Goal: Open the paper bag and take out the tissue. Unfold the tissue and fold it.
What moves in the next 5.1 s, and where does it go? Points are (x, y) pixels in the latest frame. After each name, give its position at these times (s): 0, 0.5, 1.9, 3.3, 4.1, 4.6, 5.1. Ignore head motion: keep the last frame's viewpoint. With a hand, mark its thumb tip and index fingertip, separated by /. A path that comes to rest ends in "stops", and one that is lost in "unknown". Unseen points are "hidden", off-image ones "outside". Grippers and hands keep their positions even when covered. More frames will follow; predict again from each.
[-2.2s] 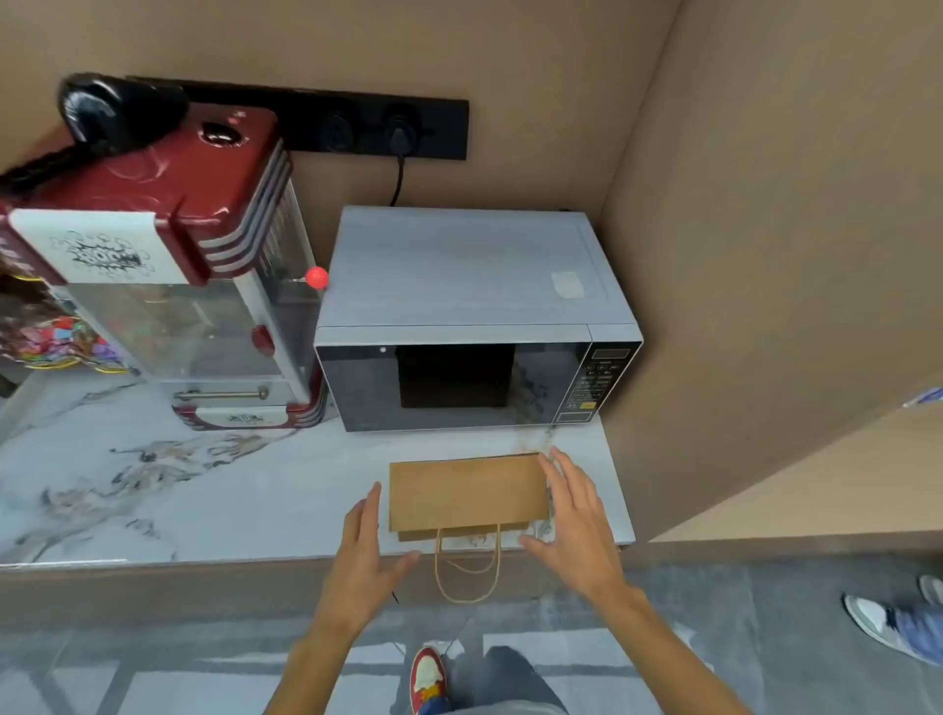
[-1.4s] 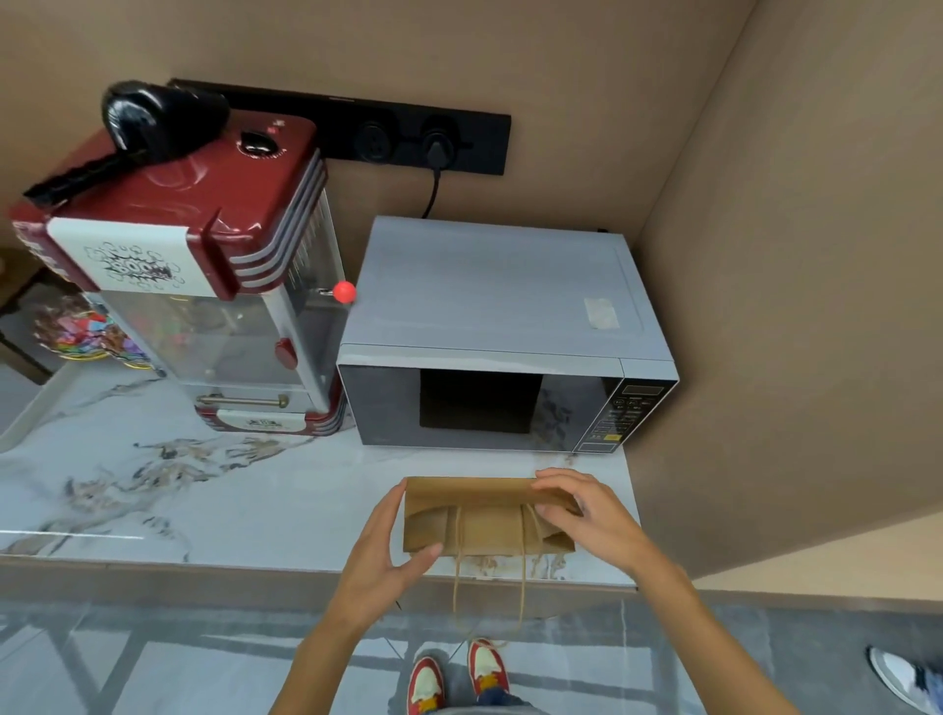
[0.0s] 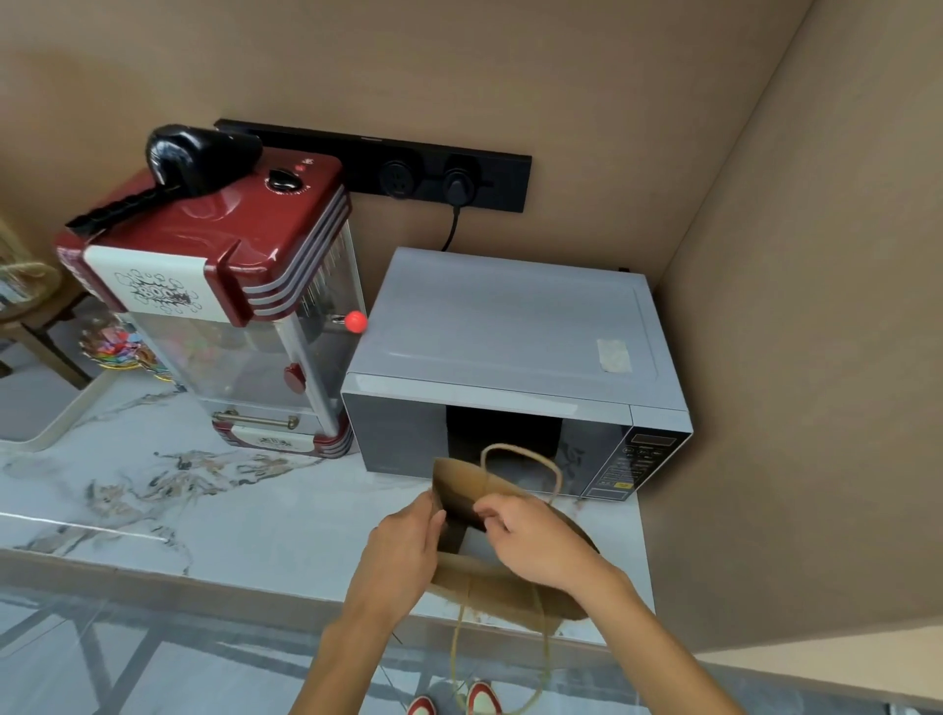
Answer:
brown paper bag: (504, 557) (506, 541) (501, 538) (555, 553) stops
white tissue: (477, 545) (477, 545) (457, 558) (552, 430) (544, 421) (554, 401) (544, 412)
left hand: (440, 509)/(439, 526) (403, 507)/(406, 523) (425, 537)/(422, 529) (577, 518)/(551, 376) (509, 379)/(540, 387) (515, 387)/(516, 370) (506, 398)/(517, 378)
right hand: (487, 518)/(466, 506) (558, 582)/(491, 502) (476, 563)/(472, 542) (565, 395)/(549, 391) (546, 403)/(530, 387) (581, 374)/(563, 365) (549, 400)/(547, 370)

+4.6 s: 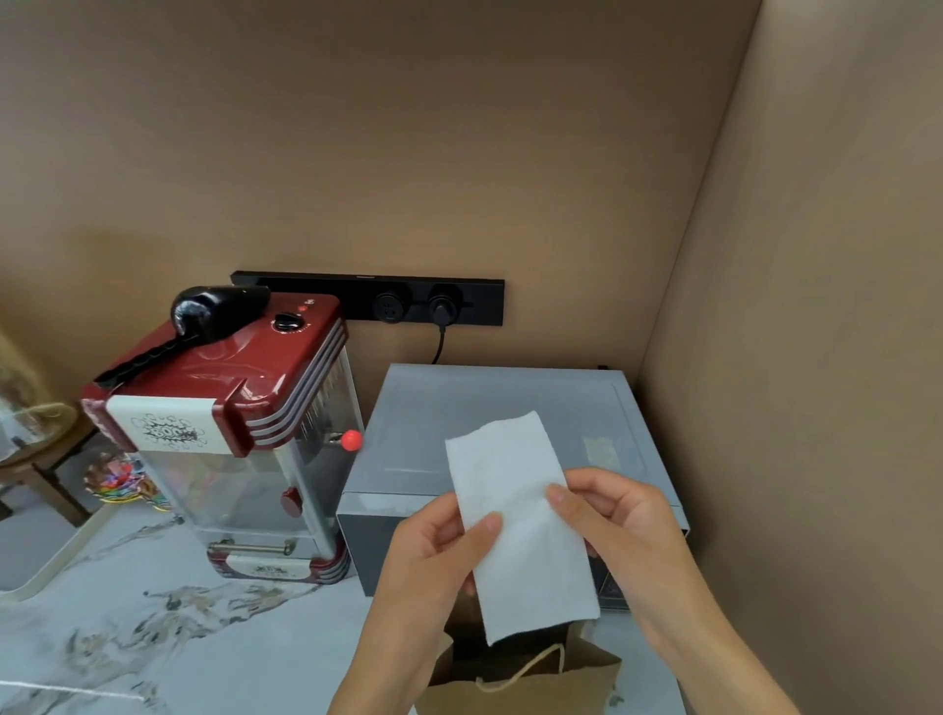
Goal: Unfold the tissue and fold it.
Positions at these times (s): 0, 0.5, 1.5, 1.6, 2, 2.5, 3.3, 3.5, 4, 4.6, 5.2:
white tissue: (520, 528) (520, 535) (537, 557) (538, 558) (544, 559) (540, 559) (545, 554) (542, 531) (542, 515) (531, 534) (577, 561)
left hand: (496, 505)/(497, 487) (490, 516)/(498, 495) (467, 502)/(491, 522) (465, 501)/(491, 522) (471, 498)/(496, 510) (516, 510)/(513, 518) (525, 500)/(531, 493) (516, 483)/(519, 470) (504, 462)/(525, 486) (491, 475)/(511, 493) (453, 530)/(477, 546)
right hand: (552, 492)/(537, 482) (531, 515)/(525, 487) (585, 511)/(570, 524) (585, 507)/(571, 520) (575, 487)/(572, 470) (562, 512)/(574, 472) (560, 482)/(560, 484) (556, 479)/(540, 482) (566, 460)/(559, 503) (545, 477)/(523, 496) (577, 529)/(561, 533)

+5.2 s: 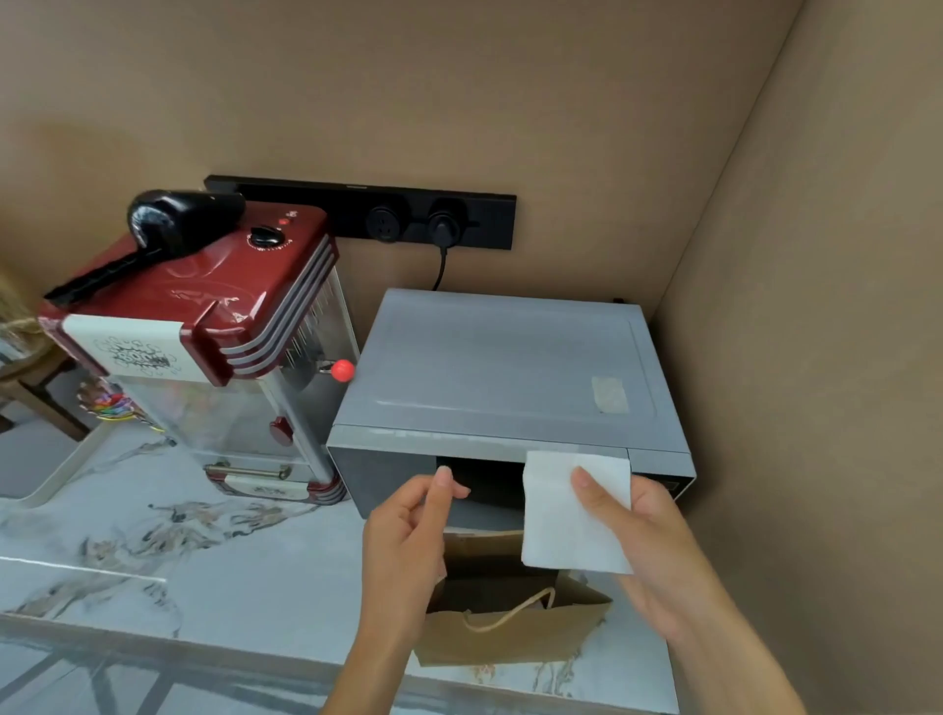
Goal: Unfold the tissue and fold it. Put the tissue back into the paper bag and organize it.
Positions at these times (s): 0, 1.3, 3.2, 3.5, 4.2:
brown paper bag: (508, 607) (488, 591) (485, 604) stops
white tissue: (575, 512) (476, 609) hidden (432, 622) (436, 612)
left hand: (442, 476)/(468, 491) (467, 652)/(415, 511) stops
right hand: (578, 480)/(560, 482) (491, 582)/(486, 572) unknown

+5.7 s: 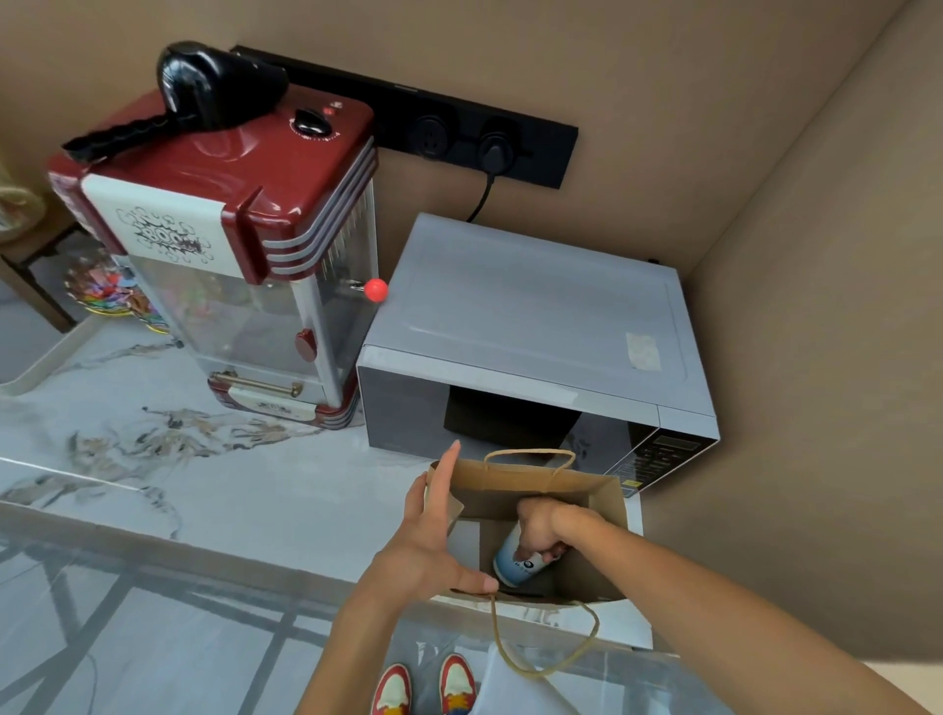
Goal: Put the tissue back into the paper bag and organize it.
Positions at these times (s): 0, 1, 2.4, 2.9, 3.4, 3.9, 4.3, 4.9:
brown paper bag: (533, 535) (526, 534) (535, 547) (535, 549) (525, 554) (520, 564) stops
blue and white paper cup: (523, 556) (505, 542) (516, 558) (526, 553) (526, 553) hidden hidden hidden
left hand: (497, 585)/(455, 443) (500, 579)/(455, 442) (507, 588)/(463, 446) (505, 550)/(464, 444) (419, 463)/(428, 453) (465, 491)/(474, 520) (458, 521)/(456, 522) (435, 558)/(457, 557)
right hand: (522, 556)/(534, 548) (527, 564)/(512, 555) (514, 531)/(501, 538) (651, 498)/(630, 522) (630, 495)/(598, 518) (592, 531)/(592, 530) (593, 539)/(597, 534) (608, 577)/(592, 541)

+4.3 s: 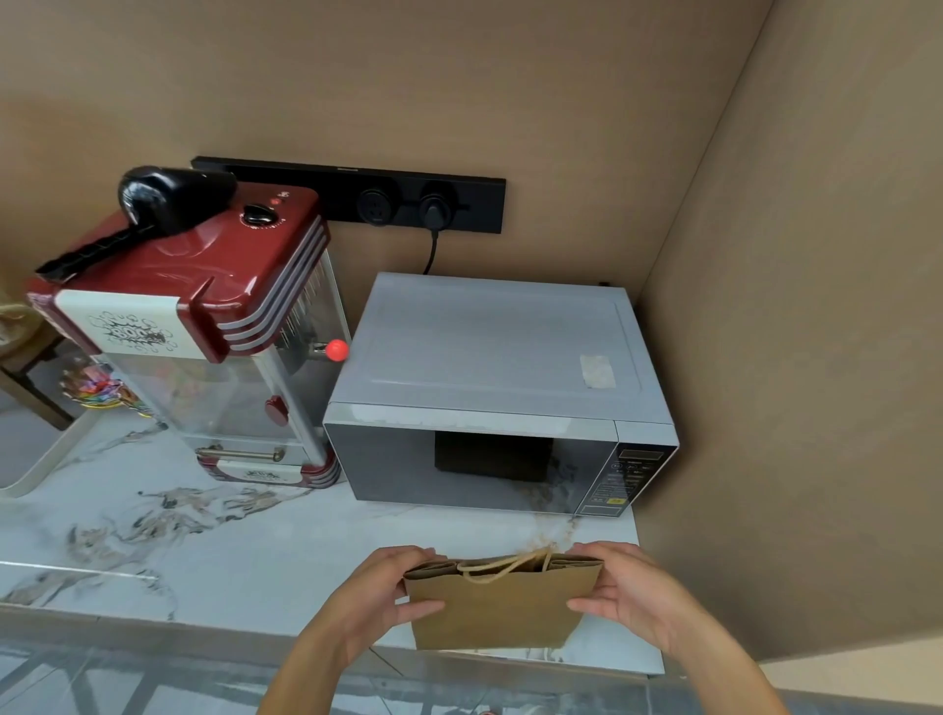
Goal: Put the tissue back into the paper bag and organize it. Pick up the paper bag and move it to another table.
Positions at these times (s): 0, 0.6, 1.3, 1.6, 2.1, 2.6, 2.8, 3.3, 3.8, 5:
brown paper bag: (500, 600) (497, 601) (497, 605) (493, 598) (480, 601) (486, 599) (490, 600) (489, 603) (489, 590) (540, 250)
left hand: (433, 562)/(434, 564) (417, 603)/(435, 598) (421, 602)/(433, 568) (440, 568)/(451, 549) (462, 556)/(474, 551) (441, 562)/(429, 592) (435, 568)/(437, 586) (427, 592)/(422, 574) (423, 569)/(432, 569) (389, 146)/(396, 135)
right hand: (569, 562)/(576, 557) (593, 599)/(574, 565) (568, 603)/(564, 565) (537, 573)/(533, 553) (477, 563)/(491, 575) (524, 562)/(538, 570) (541, 570)/(545, 572) (548, 601)/(554, 610) (556, 578)/(570, 602) (704, 157)/(682, 170)

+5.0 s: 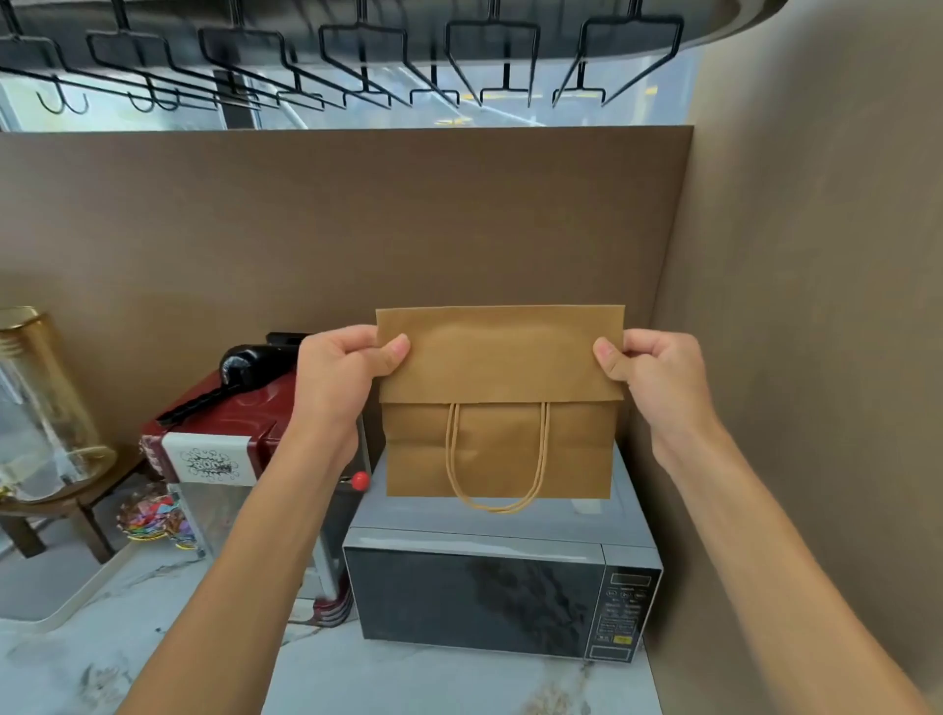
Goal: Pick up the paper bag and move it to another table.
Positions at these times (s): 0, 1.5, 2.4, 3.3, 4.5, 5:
brown paper bag: (500, 401) outside hidden outside outside outside
left hand: (407, 346)/(412, 339) outside outside outside (885, 710)/(896, 711) (886, 705)/(886, 709)
right hand: (595, 345)/(583, 352) outside unknown

